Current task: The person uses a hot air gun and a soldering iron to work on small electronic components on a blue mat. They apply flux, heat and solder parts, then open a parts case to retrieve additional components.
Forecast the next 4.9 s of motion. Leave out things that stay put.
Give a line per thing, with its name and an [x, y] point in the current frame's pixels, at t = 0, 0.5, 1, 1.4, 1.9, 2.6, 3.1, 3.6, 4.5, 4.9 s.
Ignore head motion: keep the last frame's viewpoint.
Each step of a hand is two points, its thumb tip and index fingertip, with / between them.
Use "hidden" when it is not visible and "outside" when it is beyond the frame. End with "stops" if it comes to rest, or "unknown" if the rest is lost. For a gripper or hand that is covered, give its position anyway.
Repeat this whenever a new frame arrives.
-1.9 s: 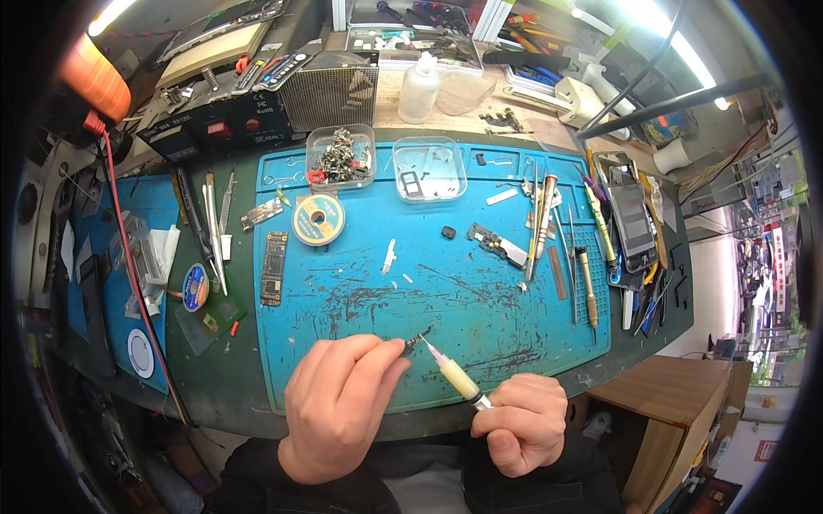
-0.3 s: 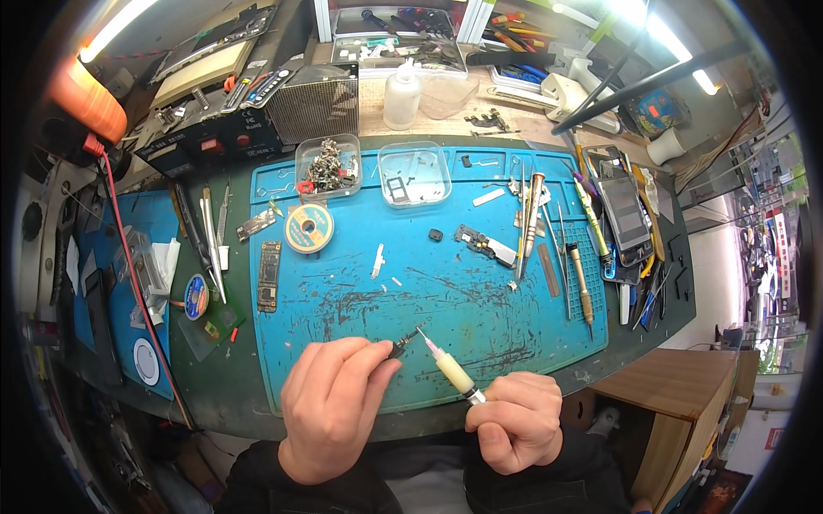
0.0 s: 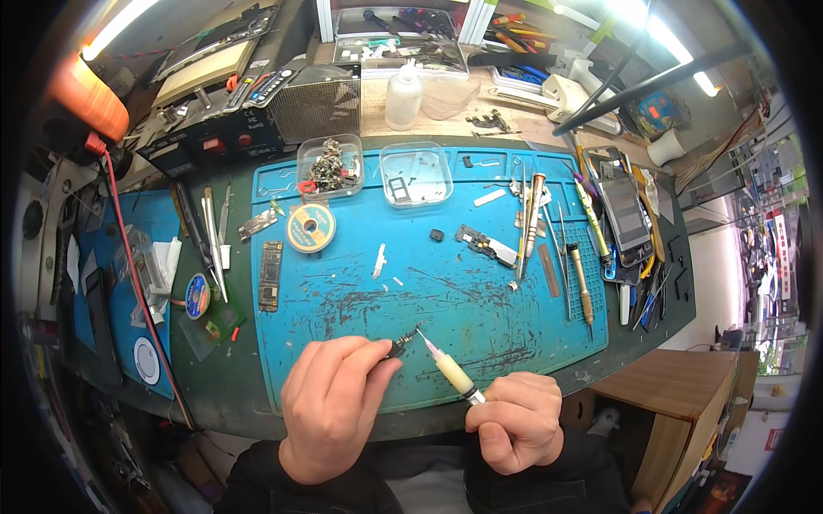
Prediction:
flux syringe: [454, 373] [450, 376] [450, 376] [449, 378] [451, 373] [499, 343] [558, 169] [582, 200] stops
small black flex cable component: [403, 342] [404, 342] [406, 342] [405, 342] [402, 340] [397, 338] [400, 327] [404, 341] [418, 318] [424, 318]
right hand: [472, 422]/[473, 422] [469, 425]/[472, 425] [467, 425]/[471, 425] [469, 424]/[470, 424] [472, 417]/[471, 421] [494, 406]/[481, 384] [565, 198]/[570, 173] unknown

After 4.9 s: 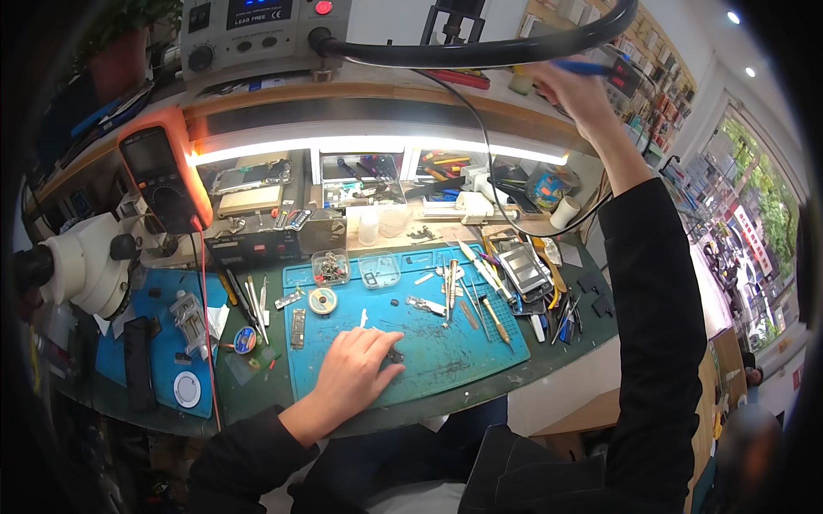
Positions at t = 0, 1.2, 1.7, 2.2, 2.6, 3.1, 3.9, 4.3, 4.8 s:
blue and yellow soldering iron: [550, 64] [587, 233] [518, 365] [516, 361] [517, 362] [490, 371] [444, 391] [421, 335] [466, 389]
blue desoldering wick spool: [244, 341] [244, 341] [244, 341] [248, 354] [252, 365] [326, 403] hidden hidden [356, 390]
left hand: [396, 369]/[398, 338] [395, 366]/[399, 338] [319, 400]/[322, 390] [246, 345]/[237, 324] [239, 365]/[256, 353] [312, 404]/[331, 380] [395, 421]/[394, 411] [361, 374]/[364, 365] [374, 382]/[374, 375]
right hand: [520, 62]/[513, 58] [598, 233]/[567, 213] [520, 373]/[514, 348] [516, 370]/[513, 346] [514, 371]/[510, 346] [455, 408]/[457, 381] [420, 421]/[417, 404] [412, 370]/[409, 352] [468, 414]/[459, 379]

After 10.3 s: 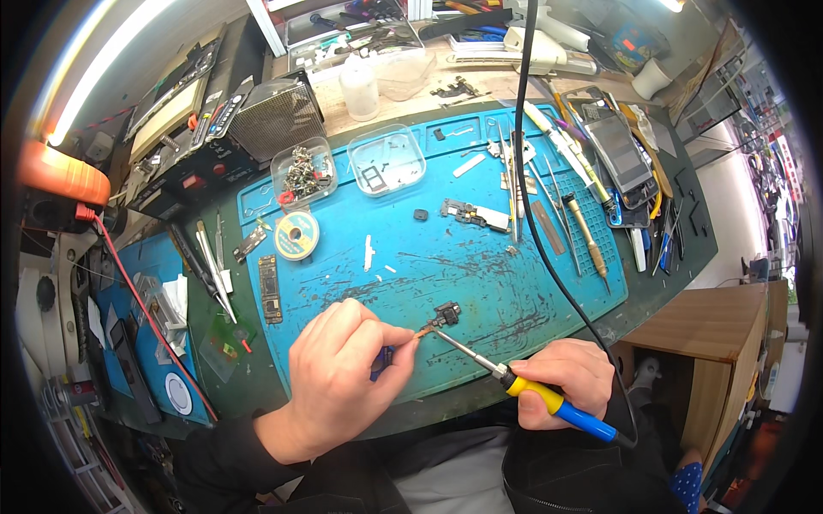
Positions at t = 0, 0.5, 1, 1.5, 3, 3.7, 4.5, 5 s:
blue and yellow soldering iron: [521, 385] [520, 384] [520, 385] [521, 384] [544, 385] [518, 385] stops
right hand: [511, 388]/[512, 365] [511, 387]/[512, 364] [510, 387]/[513, 365] [511, 387]/[512, 364] [534, 394]/[538, 365] [507, 394]/[510, 365] stops

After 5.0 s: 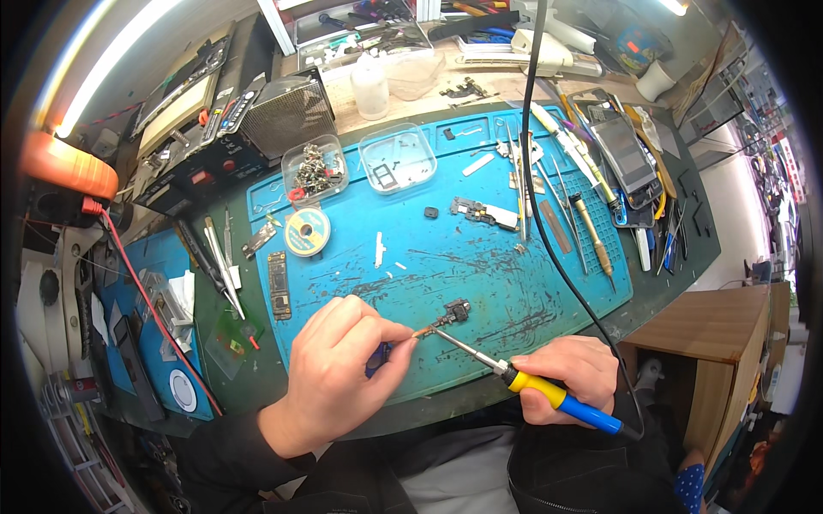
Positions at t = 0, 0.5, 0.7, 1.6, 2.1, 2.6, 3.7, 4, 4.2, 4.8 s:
small black flex cable component: [453, 314] [453, 314] [453, 314] [458, 330] stops
blue and yellow soldering iron: [522, 380] [521, 378] [539, 372] [496, 308] [535, 382] [529, 385] [527, 379] [527, 379] [528, 379] [553, 369]
blue desoldering wick spool: [377, 357] [376, 356] [361, 350] [353, 359] [384, 362] hidden [384, 362] [384, 362] [384, 362] [353, 352]
left hand: [399, 342]/[399, 337] [401, 341]/[398, 334] [395, 332]/[390, 322] [386, 339]/[380, 330] [409, 343]/[406, 339] unknown
right hand: [511, 387]/[512, 361] [513, 388]/[516, 358] [519, 391]/[530, 347] [474, 354]/[464, 316] [533, 417]/[530, 368] [513, 391]/[526, 368] [518, 381]/[523, 359] [519, 387]/[527, 358] [517, 382]/[523, 360] [530, 391]/[547, 352]

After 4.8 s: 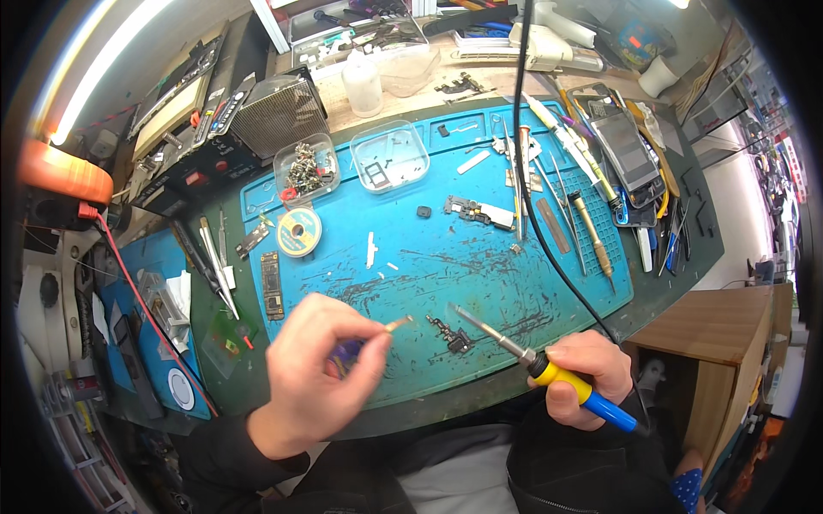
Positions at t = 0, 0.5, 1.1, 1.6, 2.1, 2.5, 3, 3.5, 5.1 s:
blue and yellow soldering iron: [548, 373] [495, 314] [545, 349] [610, 328] [564, 342] [559, 344] [557, 345] stops
blue desoldering wick spool: [345, 353] [276, 318] stops
left hand: [376, 336]/[368, 330] [303, 313]/[299, 304] [329, 315]/[336, 293] [423, 358]/[470, 307] [428, 327]/[459, 283] [430, 324]/[465, 281] [434, 320]/[476, 276] [429, 322]/[470, 276] [431, 324]/[459, 279]
right hand: [524, 394]/[542, 355] [469, 360]/[463, 318] [536, 385]/[543, 323] [607, 348]/[607, 304] [561, 323]/[550, 324] [555, 332]/[548, 327] [552, 335]/[544, 327] [548, 340]/[543, 330] [549, 342]/[542, 331]

